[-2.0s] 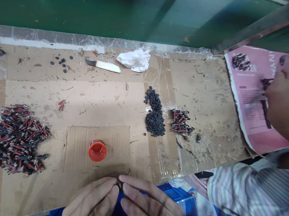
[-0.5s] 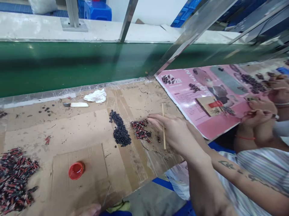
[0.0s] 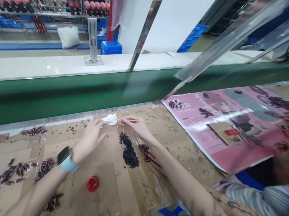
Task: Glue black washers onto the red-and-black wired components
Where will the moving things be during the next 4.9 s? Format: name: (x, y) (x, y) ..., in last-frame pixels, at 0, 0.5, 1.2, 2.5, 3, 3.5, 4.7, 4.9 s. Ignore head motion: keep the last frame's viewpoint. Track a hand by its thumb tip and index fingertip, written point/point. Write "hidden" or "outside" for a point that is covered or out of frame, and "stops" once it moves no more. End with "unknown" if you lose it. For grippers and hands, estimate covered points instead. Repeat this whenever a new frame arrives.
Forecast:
thin wooden stick: (140, 131) (123, 116) (124, 113) hidden hidden outside stops
white-handled knife: (95, 124) (95, 124) (95, 124) (95, 124) (112, 168) outside outside outside
left hand: (109, 134)/(109, 124) (114, 122)/(113, 117) (113, 122)/(113, 116) unknown

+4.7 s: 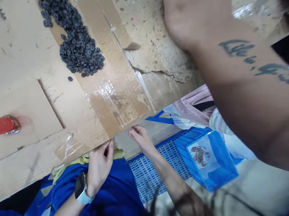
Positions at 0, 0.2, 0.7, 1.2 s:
left hand: (116, 144)/(112, 138) (116, 146)/(113, 141) (113, 149)/(113, 148) (110, 144)/(108, 141)
right hand: (123, 127)/(120, 127) (118, 139)/(115, 141) (118, 144)/(117, 148) unknown

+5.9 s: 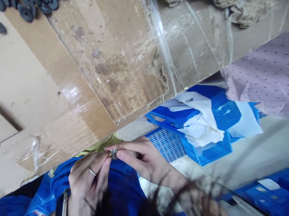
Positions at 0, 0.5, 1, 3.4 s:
thin wooden stick: (109, 155) (109, 149) (108, 154) (107, 157)
left hand: (104, 156)/(119, 161) (108, 156)/(116, 157) (104, 155)/(115, 158) (103, 159)/(112, 158)

